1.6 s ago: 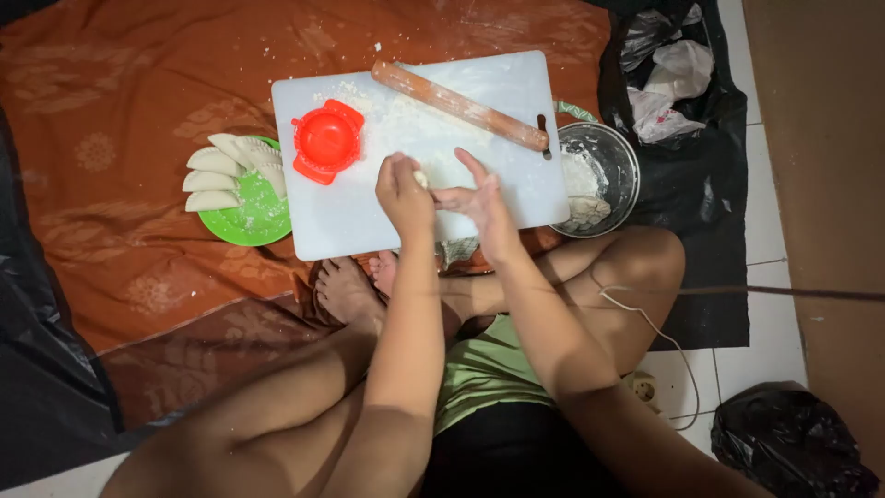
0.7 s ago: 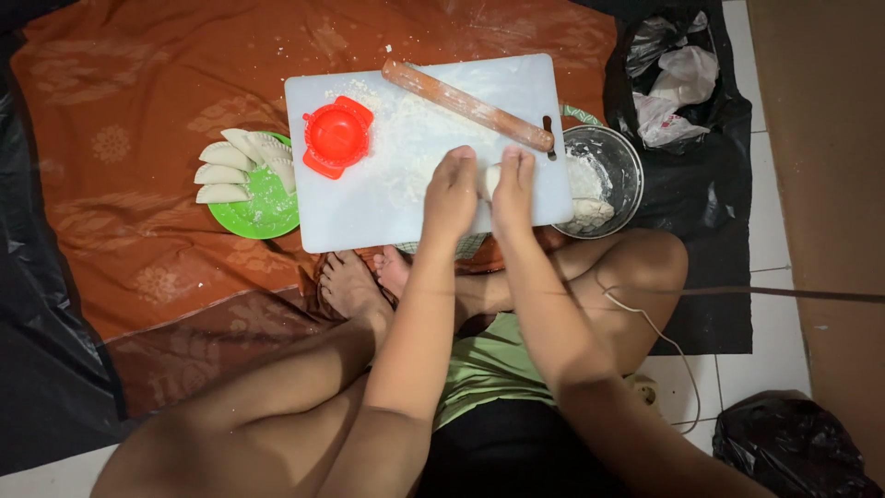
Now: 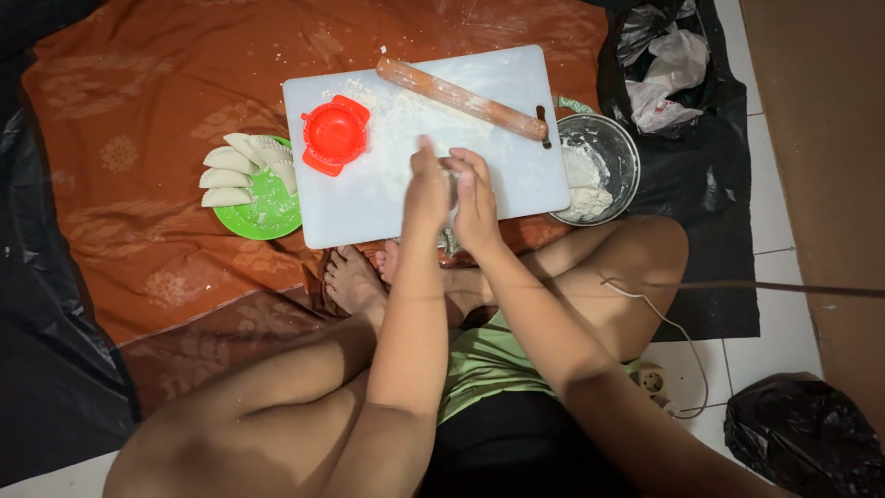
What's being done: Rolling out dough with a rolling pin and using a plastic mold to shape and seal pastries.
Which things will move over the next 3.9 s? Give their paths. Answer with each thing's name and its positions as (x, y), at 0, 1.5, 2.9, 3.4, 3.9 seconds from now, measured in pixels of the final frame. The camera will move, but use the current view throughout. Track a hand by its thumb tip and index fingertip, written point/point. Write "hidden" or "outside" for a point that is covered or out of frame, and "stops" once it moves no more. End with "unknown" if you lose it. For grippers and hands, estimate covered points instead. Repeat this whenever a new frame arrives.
small ball of white dough: (452, 187) (508, 175) hidden (445, 175) (510, 168)
left hand: (420, 139)/(434, 158) (460, 142)/(467, 142) (474, 148)/(483, 136) (405, 139)/(445, 161) (436, 134)/(451, 138)
right hand: (471, 169)/(441, 162) (539, 141)/(516, 154) (514, 154)/(490, 148) (481, 224)/(448, 168) (485, 147)/(494, 178)

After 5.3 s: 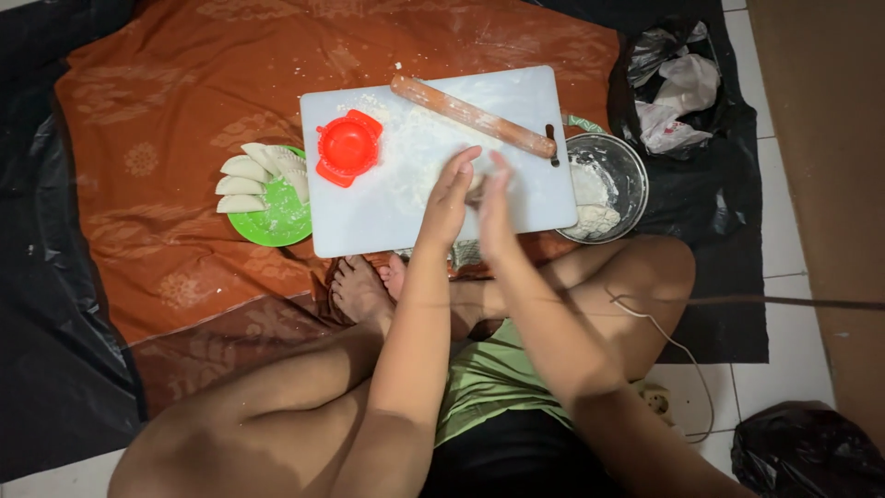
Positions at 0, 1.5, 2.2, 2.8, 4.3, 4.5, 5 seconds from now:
small ball of white dough: (476, 181) (411, 193) (493, 200) (438, 192) (472, 193) (465, 193) (449, 194)
left hand: (466, 161)/(478, 148) (392, 162)/(422, 177) (455, 164)/(465, 159) (421, 158)/(449, 185) (442, 151)/(450, 157) (484, 147)/(498, 151) (486, 170)/(485, 147)
right hand: (503, 171)/(491, 151) (467, 205)/(440, 189) (523, 161)/(505, 183) (462, 208)/(450, 185) (496, 194)/(464, 173) (507, 173)/(502, 192) (525, 158)/(503, 148)

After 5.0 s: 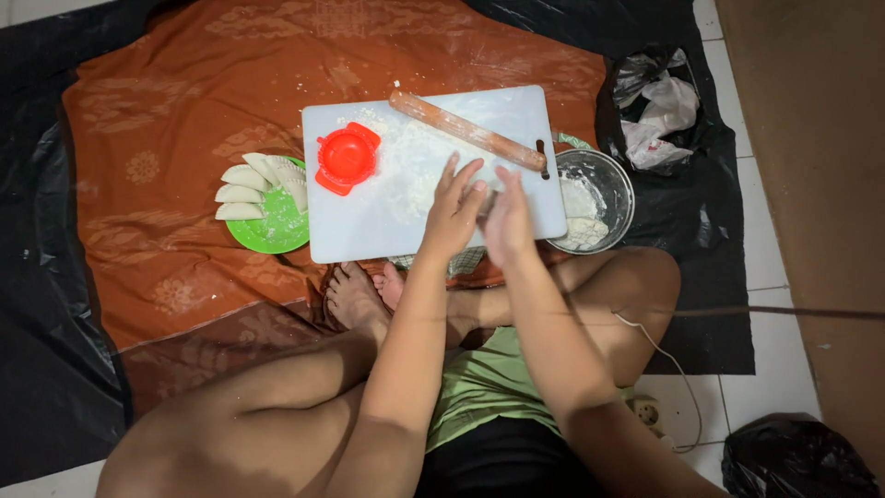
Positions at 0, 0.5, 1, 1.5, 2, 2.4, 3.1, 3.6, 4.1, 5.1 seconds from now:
small ball of white dough: (445, 205) (429, 206) (542, 198) (421, 190) (465, 199) (498, 206) (514, 212) (526, 217) (441, 214) (429, 218)
left hand: (482, 182)/(481, 161) (404, 173)/(439, 198) (467, 169)/(474, 173) (394, 160)/(423, 177) (447, 169)/(446, 173) (476, 173)/(479, 165) (452, 183)/(455, 183) (504, 187)/(478, 188) (412, 178)/(452, 200) (416, 187)/(427, 215)
right hand: (518, 172)/(497, 162) (495, 209)/(463, 194) (529, 171)/(524, 212) (498, 204)/(450, 184) (483, 196)/(458, 202) (533, 171)/(498, 183) (486, 231)/(460, 192) (567, 187)/(523, 209) (511, 267)/(476, 208) (477, 237)/(460, 196)

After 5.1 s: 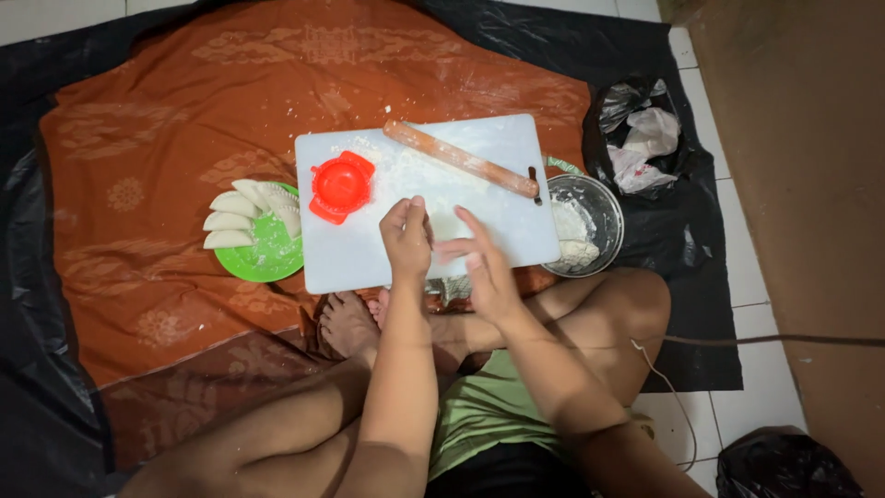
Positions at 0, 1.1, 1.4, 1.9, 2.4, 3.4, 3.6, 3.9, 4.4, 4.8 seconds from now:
small ball of white dough: (427, 228) hidden hidden hidden hidden hidden hidden hidden (468, 238) (457, 233)
left hand: (414, 198)/(425, 225) (305, 198)/(327, 198) (309, 201)/(330, 202) (367, 215)/(358, 205) (392, 227)/(379, 215) (406, 247)/(387, 232) (404, 247)/(388, 234) (408, 255)/(389, 237) (409, 258)/(396, 241) (418, 260)/(411, 247)
right hand: (476, 251)/(459, 209) (421, 245)/(424, 211) (439, 217)/(437, 197) (445, 245)/(440, 231) (440, 246)/(448, 237) (434, 247)/(438, 212) (430, 245)/(437, 210) (446, 250)/(450, 231) (462, 241)/(463, 229) (454, 245)/(451, 221)

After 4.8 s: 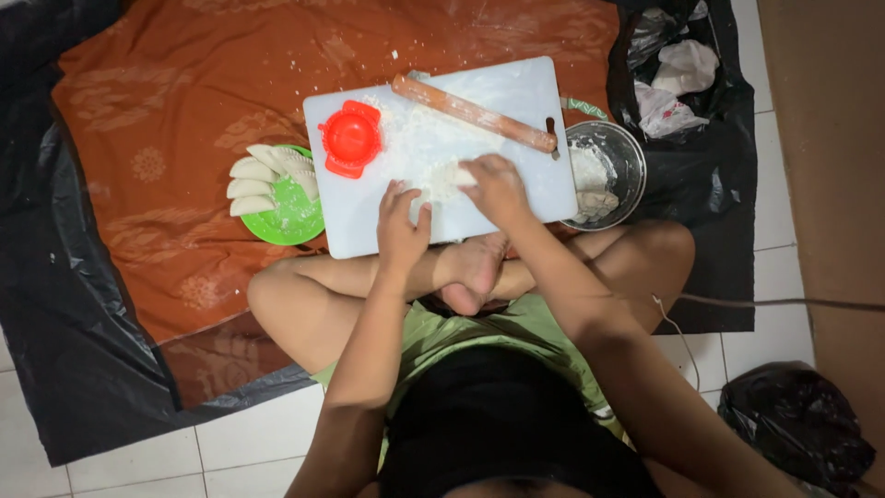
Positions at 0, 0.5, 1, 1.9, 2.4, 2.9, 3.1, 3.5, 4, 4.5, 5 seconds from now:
small ball of white dough: (466, 177) (468, 181) (471, 184) (443, 199) (491, 200) (434, 189) (438, 200) (491, 200) (487, 197) (483, 194) (479, 192)
left hand: (427, 206)/(420, 194) (414, 203)/(394, 183) (396, 208)/(377, 187) (429, 167)/(451, 191) (439, 180)/(466, 182) (444, 165)/(454, 189) (429, 168)/(451, 200) (447, 177)/(464, 185) (430, 179)/(444, 180) (436, 178)/(439, 173) (469, 197)/(470, 173)
right hand: (463, 190)/(460, 164) (444, 187)/(443, 174) (465, 183)/(460, 180) (507, 192)/(479, 188) (499, 162)/(486, 204) (493, 191)/(475, 167) (486, 209)/(472, 186) (505, 168)/(487, 208) (499, 203)/(470, 163) (476, 201)/(450, 199) (516, 173)/(487, 180)

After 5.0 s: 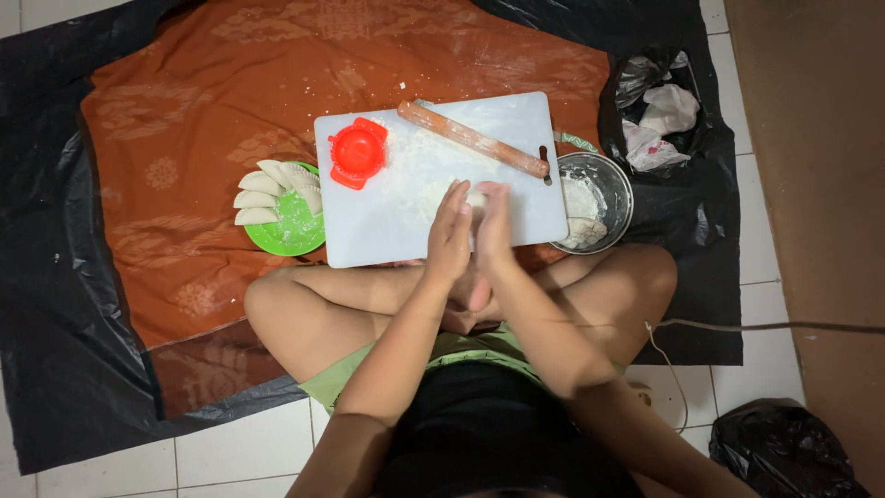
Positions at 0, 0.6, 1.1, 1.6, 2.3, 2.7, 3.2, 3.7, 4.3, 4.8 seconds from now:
small ball of white dough: (476, 199) (490, 193) (501, 189) (421, 210) (497, 211) (419, 203) (454, 208) (486, 214) stops
left hand: (466, 203)/(468, 180) (429, 181)/(448, 190) (415, 193)/(426, 185) (438, 189)/(443, 201) (436, 196)/(443, 187) (427, 186)/(434, 185) (429, 173)/(434, 180) (455, 205)/(450, 181) (423, 186)/(434, 212) (445, 186)/(456, 192)
right hand: (512, 184)/(484, 189) (473, 218)/(445, 199) (478, 173)/(492, 193) (511, 217)/(474, 199) (470, 204)/(487, 216) (495, 207)/(461, 173) (470, 215)/(444, 208) (516, 175)/(487, 194) (489, 244)/(448, 208) (490, 181)/(479, 215)

